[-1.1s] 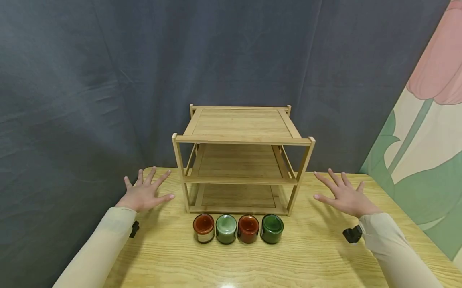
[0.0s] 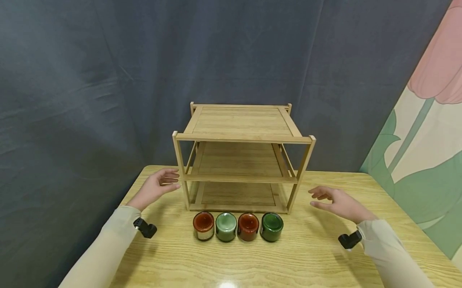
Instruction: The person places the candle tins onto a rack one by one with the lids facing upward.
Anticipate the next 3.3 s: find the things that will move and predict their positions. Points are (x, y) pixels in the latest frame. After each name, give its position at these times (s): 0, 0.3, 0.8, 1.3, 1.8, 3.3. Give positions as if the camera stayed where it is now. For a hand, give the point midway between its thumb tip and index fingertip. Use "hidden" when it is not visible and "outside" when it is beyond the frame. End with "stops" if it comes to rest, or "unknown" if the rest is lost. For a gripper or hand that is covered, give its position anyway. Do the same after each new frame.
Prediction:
right hand: (315, 198) (314, 200) (314, 201) (315, 201) (311, 202) (277, 219)

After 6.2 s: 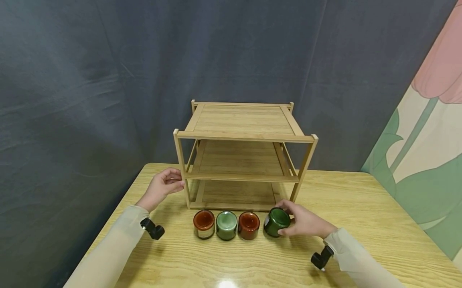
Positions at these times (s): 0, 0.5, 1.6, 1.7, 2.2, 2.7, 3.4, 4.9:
dark green candle jar with black lid: (276, 222) (276, 219) (276, 212) (276, 212) (275, 214) (276, 212) stops
right hand: (280, 221) (280, 217) (281, 213) (281, 213) (282, 214) (282, 210) stops

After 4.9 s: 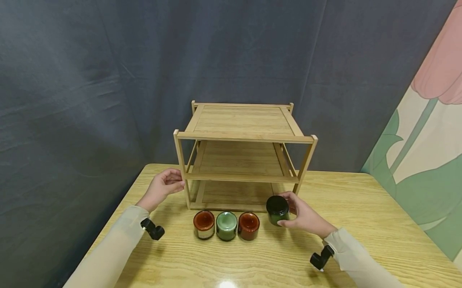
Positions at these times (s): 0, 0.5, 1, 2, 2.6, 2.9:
dark green candle jar with black lid: (278, 210) (278, 209) (278, 206) (265, 187) (247, 159) (239, 138)
right hand: (282, 210) (282, 209) (283, 206) (270, 189) (253, 159) (246, 140)

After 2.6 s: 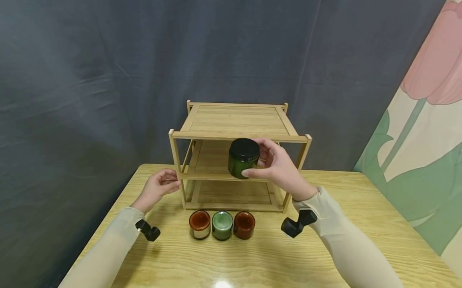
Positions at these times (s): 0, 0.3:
dark green candle jar with black lid: (243, 158) (235, 137)
right hand: (249, 158) (242, 139)

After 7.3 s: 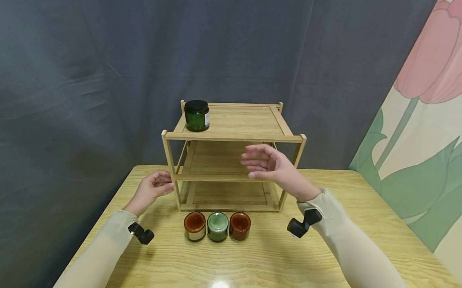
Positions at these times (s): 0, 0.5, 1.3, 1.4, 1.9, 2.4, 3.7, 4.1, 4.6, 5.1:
amber candle jar with silver lid: (240, 226) (240, 226) (240, 226) (240, 226) (240, 226) (240, 226) (245, 219) stops

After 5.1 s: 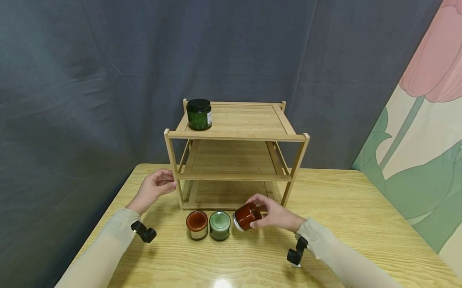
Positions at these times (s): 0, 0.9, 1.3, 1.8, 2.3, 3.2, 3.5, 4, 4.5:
amber candle jar with silver lid: (247, 217) (246, 216) (247, 214) (248, 213) (249, 210) (252, 209) stops

